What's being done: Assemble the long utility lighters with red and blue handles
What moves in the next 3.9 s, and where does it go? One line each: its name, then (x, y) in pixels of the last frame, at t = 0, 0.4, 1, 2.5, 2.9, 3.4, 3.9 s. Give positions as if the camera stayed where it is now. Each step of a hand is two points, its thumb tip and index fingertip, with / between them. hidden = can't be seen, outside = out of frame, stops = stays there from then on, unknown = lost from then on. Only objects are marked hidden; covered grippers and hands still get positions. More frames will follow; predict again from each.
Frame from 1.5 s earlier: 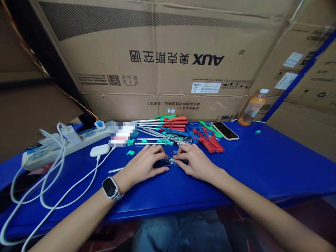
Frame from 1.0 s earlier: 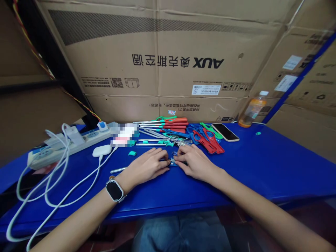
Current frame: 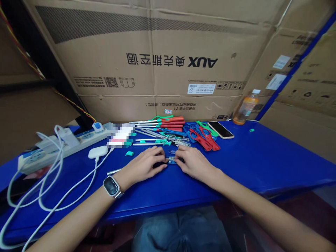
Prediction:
left hand: (166, 166)/(167, 165) (166, 166)/(168, 165) (155, 158)/(159, 155) (157, 156)/(158, 159) (158, 156)/(160, 159) (158, 156)/(160, 155) (150, 160)/(152, 161)
right hand: (178, 159)/(177, 163) (178, 158)/(174, 159) (172, 152)/(168, 151) (170, 154)/(168, 158) stops

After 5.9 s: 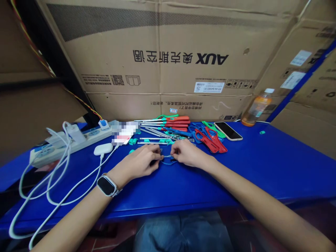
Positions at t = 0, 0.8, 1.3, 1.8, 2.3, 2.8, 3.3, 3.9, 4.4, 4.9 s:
blue handle cover shell: hidden hidden (196, 131) (198, 130) (196, 125) (181, 125) (176, 147) (174, 149) stops
left hand: (159, 161)/(161, 165) (173, 138)/(174, 141) (189, 132)/(190, 135) (195, 141)/(195, 138) (188, 137)/(194, 138) (167, 119)/(167, 123) (162, 146)/(162, 145) (160, 147)/(159, 150) (167, 143)/(167, 144) (166, 144)/(167, 145)
right hand: (176, 155)/(173, 159) (195, 139)/(192, 141) (200, 137)/(200, 136) (201, 134)/(199, 135) (195, 127)/(198, 129) (187, 131)/(188, 129) (179, 151)/(177, 145) (178, 141)/(178, 143) stops

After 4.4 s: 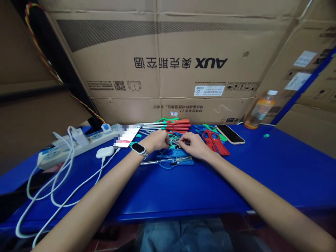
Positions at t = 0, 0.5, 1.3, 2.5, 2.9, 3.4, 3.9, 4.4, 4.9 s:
small green trigger: hidden (173, 145) (170, 146) (168, 159) (167, 161) (170, 161) stops
left hand: (167, 146)/(168, 147) (167, 147)/(167, 148) (169, 150)/(168, 150) (165, 158)/(166, 160) (162, 158)/(166, 161) (166, 159)/(167, 162) (166, 159)/(167, 162) (166, 160)/(167, 162) (166, 165)/(165, 168)
right hand: (180, 142)/(180, 146) (179, 142)/(179, 146) (172, 148)/(174, 153) (180, 166)/(178, 167) (178, 163)/(181, 169) (179, 163)/(181, 169) (179, 164)/(181, 169) (170, 161)/(170, 159) (170, 162)/(170, 160)

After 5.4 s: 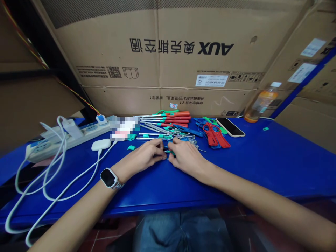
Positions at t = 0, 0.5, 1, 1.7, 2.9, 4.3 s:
blue handle cover shell: (173, 145) (173, 145) (170, 144) (176, 146) (177, 146) (171, 153)
left hand: (166, 157)/(166, 161) (164, 156)/(167, 159) (162, 143)/(162, 138) (166, 149)/(171, 141) (173, 158)/(175, 150) (155, 155)/(158, 154)
right hand: (171, 152)/(170, 151) (173, 150)/(170, 146) (176, 143)/(176, 142) (183, 146)/(179, 143) (179, 149)/(179, 144) (173, 158)/(171, 150)

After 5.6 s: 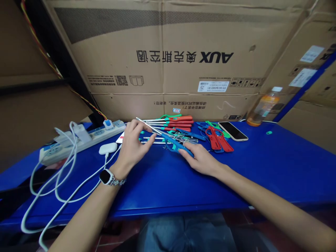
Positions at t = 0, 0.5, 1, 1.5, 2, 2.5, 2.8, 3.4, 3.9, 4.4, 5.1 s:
blue lighter body with long metal nozzle: (165, 137) (164, 153) (165, 161) (166, 161) (159, 161) stops
blue handle cover shell: (177, 146) (175, 157) (175, 160) (179, 160) (172, 159) stops
small green trigger: (174, 147) hidden hidden hidden (164, 159) stops
small clear screwdriver with purple cap: (196, 147) (196, 147) (196, 147) (196, 149) (191, 142) (176, 131) (180, 133) (187, 132) (188, 132) (189, 130) (190, 129)
left hand: (156, 134)/(152, 133) (169, 146)/(160, 149) (174, 163)/(172, 160) (180, 163)/(180, 158) (180, 141)/(179, 141) (171, 137)/(171, 140) (167, 139)/(166, 142) (173, 151)/(171, 144) (174, 146)/(170, 148) (171, 144)/(170, 145) (172, 144)/(171, 147)
right hand: (179, 151)/(184, 156) (177, 160)/(175, 156) (179, 161)/(177, 155) (191, 152)/(190, 149) (179, 133)/(180, 133) (174, 126)/(175, 128) (180, 128)/(180, 130) (185, 124)/(186, 127) stops

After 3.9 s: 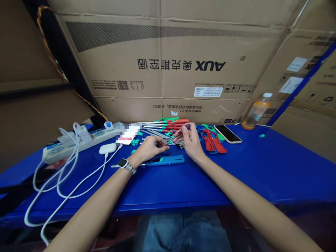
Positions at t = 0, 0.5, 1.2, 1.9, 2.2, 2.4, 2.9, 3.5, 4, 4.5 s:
small clear screwdriver with purple cap: (180, 132) (181, 131) (182, 130) (184, 129) (185, 129) (186, 129) (195, 132) (193, 135) (188, 137) (186, 138)
left hand: (171, 147)/(167, 149) (168, 145)/(167, 146) (169, 145)/(168, 148) (169, 141)/(169, 147) (169, 142)/(170, 147) (170, 141)/(170, 148) (181, 149)/(182, 154) (179, 161)/(177, 155) stops
right hand: (182, 126)/(183, 129) (183, 125)/(184, 128) (183, 126)/(183, 128) (186, 123)/(187, 127) (187, 123)/(188, 126) (186, 122)/(188, 126) (190, 123)/(194, 127) (183, 128)/(187, 131) (180, 131)/(184, 133) (178, 132)/(182, 134)

